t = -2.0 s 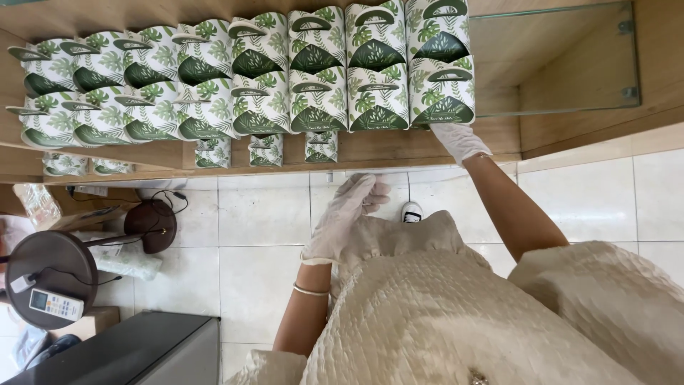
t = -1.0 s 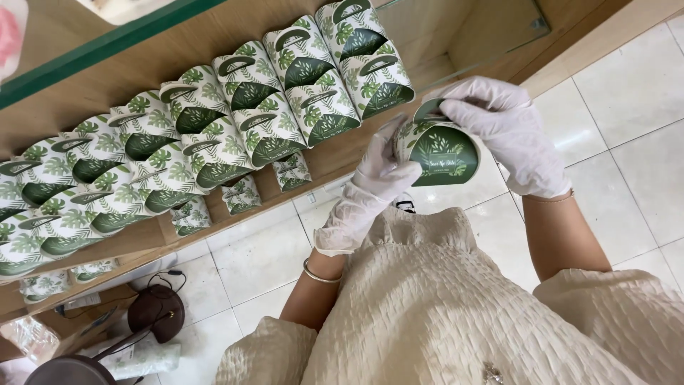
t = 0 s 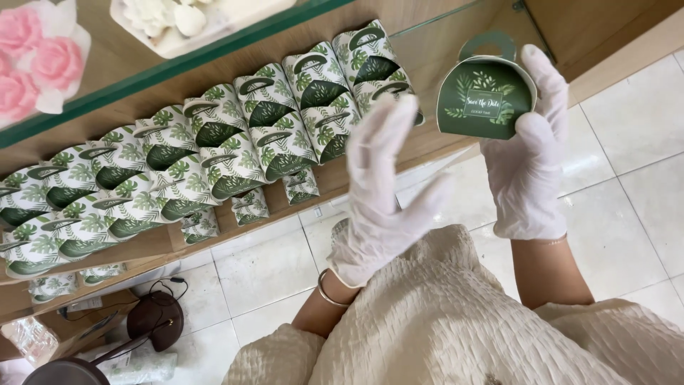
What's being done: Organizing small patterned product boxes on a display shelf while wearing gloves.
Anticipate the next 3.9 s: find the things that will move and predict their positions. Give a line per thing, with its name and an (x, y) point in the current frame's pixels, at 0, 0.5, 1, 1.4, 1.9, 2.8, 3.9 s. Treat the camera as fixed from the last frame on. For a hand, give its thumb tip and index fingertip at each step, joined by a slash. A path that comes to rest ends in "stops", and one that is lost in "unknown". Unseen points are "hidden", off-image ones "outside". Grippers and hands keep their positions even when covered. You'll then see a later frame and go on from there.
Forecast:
green and white leaf-patterned gift box: (485, 94) (451, 93) (439, 101) (448, 115) (459, 118) (444, 131) (450, 58)
left hand: (450, 173)/(402, 103) (471, 173)/(395, 89) (430, 138)/(415, 99) (432, 144)/(423, 112) (444, 141)/(411, 79) (393, 127)/(424, 106) (435, 169)/(478, 174)
right hand: (518, 120)/(524, 61) (562, 106)/(568, 60) (576, 151)/(595, 107) (456, 150)/(505, 64) (463, 150)/(511, 61) (486, 96)/(450, 61) (457, 18)/(451, 15)

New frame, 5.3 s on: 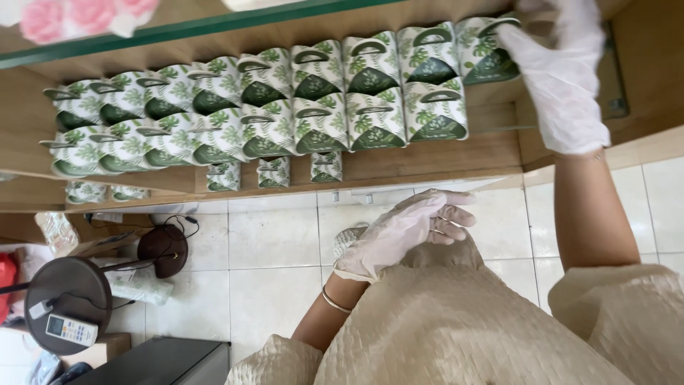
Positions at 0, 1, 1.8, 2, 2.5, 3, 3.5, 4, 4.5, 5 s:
green and white leaf-patterned gift box: (487, 50) (466, 46) stops
green and white leaf-patterned gift box: hidden hidden (444, 180) (451, 182) (456, 185) (492, 173) (489, 172) (479, 167) (486, 168) (481, 173)
left hand: (435, 197)/(466, 198) (334, 129)/(340, 120) (422, 162)/(441, 149) (444, 156)/(444, 154) (449, 158)/(449, 152) (471, 206)/(474, 155) (465, 193)/(461, 157) (447, 177)/(453, 147) (438, 152)/(468, 157) (447, 144)/(479, 147)
right hand: (509, 31)/outside (459, 208)/(456, 207) (475, 173)/(446, 162) (472, 177)/(446, 162) (474, 180)/(451, 166) (530, 182)/(511, 158) (515, 188)/(517, 167) (519, 188)/(517, 163) (485, 192)/(554, 182) (467, 197)/(531, 181)

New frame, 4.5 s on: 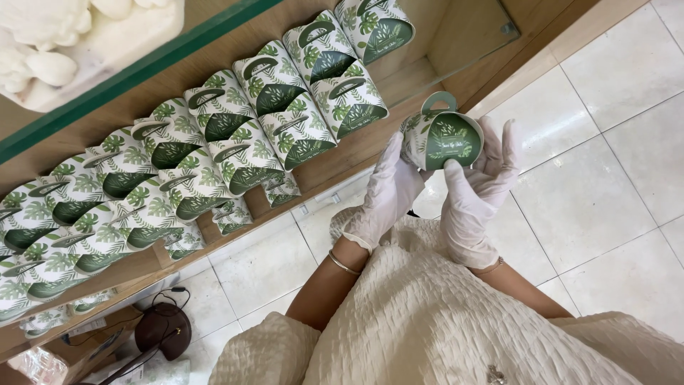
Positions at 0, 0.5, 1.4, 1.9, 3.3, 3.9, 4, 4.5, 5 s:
green and white leaf-patterned gift box: (442, 138) (439, 146) (434, 134) (403, 86) (385, 89) stops
green and white leaf-patterned gift box: (281, 189) (281, 189) (281, 189) (281, 189) (281, 189) (281, 193) (286, 192) (358, 194) (393, 204)
left hand: (392, 137)/(422, 131) (397, 129)/(428, 120) (391, 134)/(412, 124) (390, 155)/(420, 135) (307, 191)/(302, 174) (289, 186)/(282, 179) (289, 183)/(283, 178) (347, 172)/(348, 166) (386, 162)/(393, 149)
right hand: (450, 163)/(509, 130) (435, 175)/(488, 138) (443, 104)/(435, 95) (416, 63)/(415, 46) (447, 161)/(429, 156) (389, 195)/(379, 185) (386, 196)/(378, 180) (389, 156)/(364, 158) (431, 148)/(384, 157)

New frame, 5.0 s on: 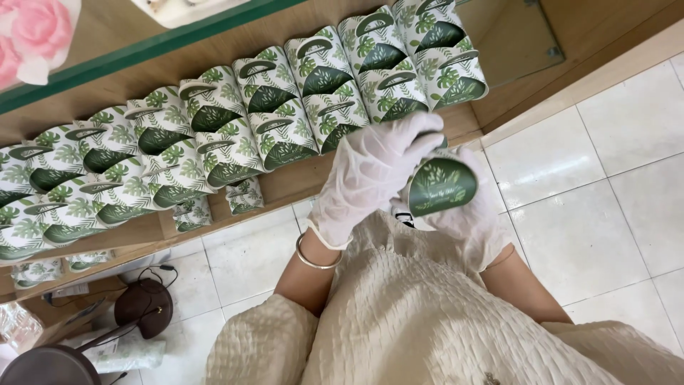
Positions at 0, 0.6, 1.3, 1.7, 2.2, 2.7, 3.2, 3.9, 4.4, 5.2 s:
green and white leaf-patterned gift box: (436, 182) (466, 112) (457, 105) (467, 102) (436, 93) (458, 101) (463, 100) (450, 103) (491, 157) (518, 13)
left hand: (424, 147)/(435, 135) (456, 153)/(434, 85) (480, 159)/(427, 80) (472, 145)/(413, 88) (409, 124)/(392, 75) (394, 119)/(398, 75) (448, 140)/(422, 73) (414, 131)/(421, 73) (425, 135)/(462, 124) (471, 138)/(508, 122)
right hand: (466, 143)/(416, 148) (479, 104)/(449, 94) (515, 94)/(469, 78) (528, 118)/(516, 61) (513, 133)/(554, 65) (487, 135)/(511, 67) (452, 150)/(575, 81) (454, 197)/(670, 155) (546, 130)/(519, 78) outside

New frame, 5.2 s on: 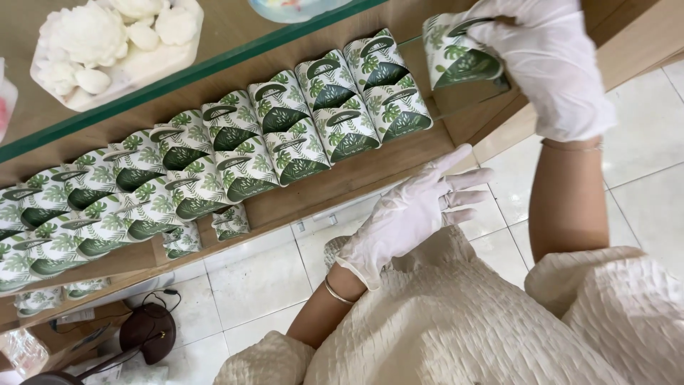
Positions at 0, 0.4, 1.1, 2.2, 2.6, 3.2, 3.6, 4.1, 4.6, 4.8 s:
green and white leaf-patterned gift box: (463, 50) (426, 51) (407, 59) (406, 74) (406, 80) stops
green and white leaf-patterned gift box: hidden hidden hidden hidden hidden (357, 222) (396, 218) (423, 173) (397, 162) (394, 160)
left hand: (429, 167)/(468, 148) (461, 151)/(456, 120) (481, 189)/(485, 162) (249, 184)/(234, 174) (263, 181)/(258, 174) (348, 197)/(352, 191) (380, 224)/(371, 179) (424, 225)/(400, 160) (421, 208)/(353, 140) (423, 204)/(348, 137)
right hand: (467, 28)/(465, 18) (431, 41)/(426, 25) (428, 33)/(426, 2) (334, 249)/(320, 244) (347, 228)/(338, 218) (383, 195)/(349, 198) (426, 195)/(397, 193) (457, 147)/(422, 144) (435, 136)/(404, 138) (440, 140)/(405, 137)

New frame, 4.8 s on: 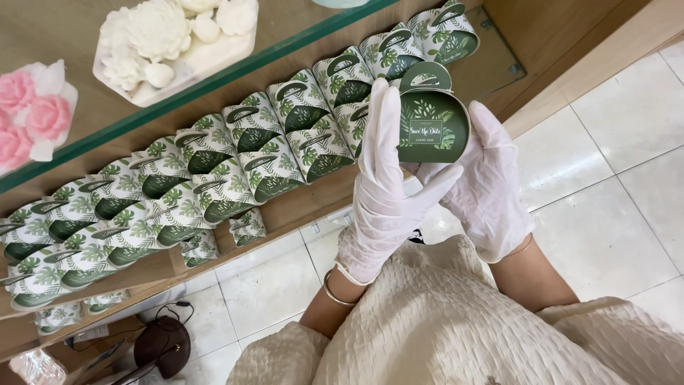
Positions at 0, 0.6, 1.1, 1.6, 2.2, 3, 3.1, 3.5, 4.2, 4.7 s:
green and white leaf-patterned gift box: (430, 124) (421, 130) (422, 142) (440, 146) (441, 134) (443, 133) (446, 134) (488, 158) (471, 97) (435, 96)
left hand: (460, 167)/(388, 98) (427, 161)/(368, 85) (356, 143)/(414, 112) (374, 137)/(437, 128) (416, 156)/(404, 106) (418, 139)/(473, 151) (428, 143)/(477, 154) (429, 144)/(503, 161) (434, 126)/(475, 124) (429, 144)/(442, 121)
right hand: (473, 103)/(437, 102) (519, 150)/(445, 103) (505, 124)/(475, 67) (471, 99)/(455, 99) (492, 85)/(476, 84) (505, 109)/(435, 73) (489, 101)/(443, 82) (521, 166)/(489, 113) (495, 97)/(486, 70) (454, 92)/(449, 67)

